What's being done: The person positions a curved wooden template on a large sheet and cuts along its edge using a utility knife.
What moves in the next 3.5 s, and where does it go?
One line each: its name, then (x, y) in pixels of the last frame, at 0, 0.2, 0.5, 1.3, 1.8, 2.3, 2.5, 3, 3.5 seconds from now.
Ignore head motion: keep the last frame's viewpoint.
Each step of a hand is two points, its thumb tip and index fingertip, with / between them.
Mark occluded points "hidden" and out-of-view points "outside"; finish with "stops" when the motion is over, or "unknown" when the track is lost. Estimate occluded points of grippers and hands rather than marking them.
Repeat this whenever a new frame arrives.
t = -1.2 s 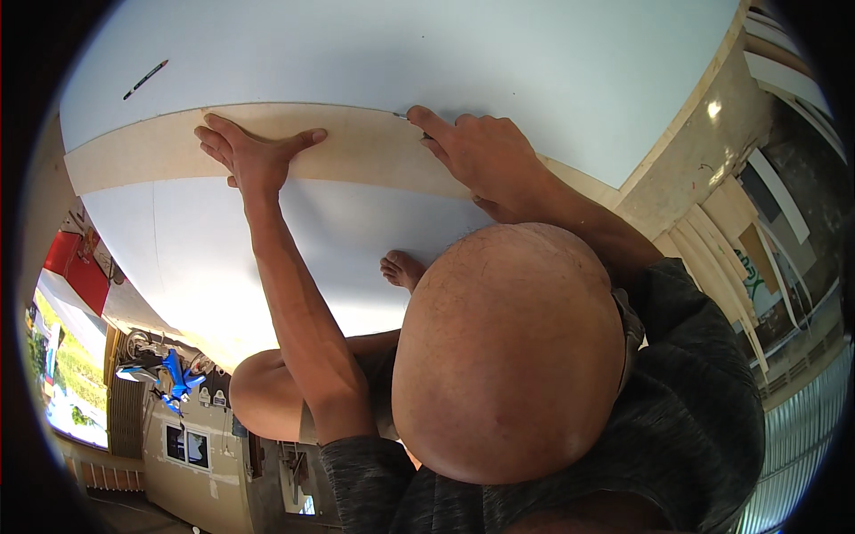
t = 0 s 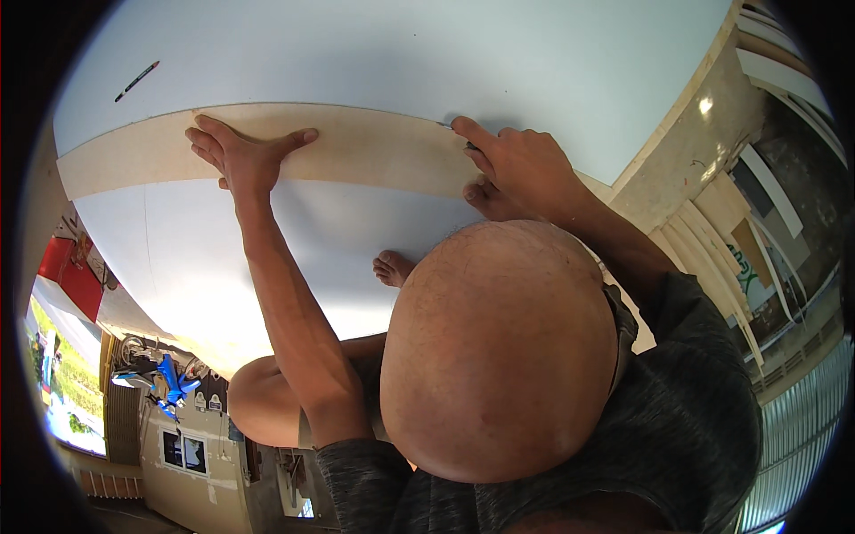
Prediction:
red utility knife: (464, 135) (457, 135) (490, 147) (466, 114) (398, 113) (391, 114) (427, 119) (393, 108) (380, 110)
right hand: (475, 179)/(463, 129) (474, 184)/(463, 132) (495, 183)/(497, 139) (450, 137)/(450, 110) (404, 129)/(401, 105) (400, 132)/(407, 108) (433, 139)/(440, 115) (396, 122)/(403, 98) (385, 129)/(395, 105)

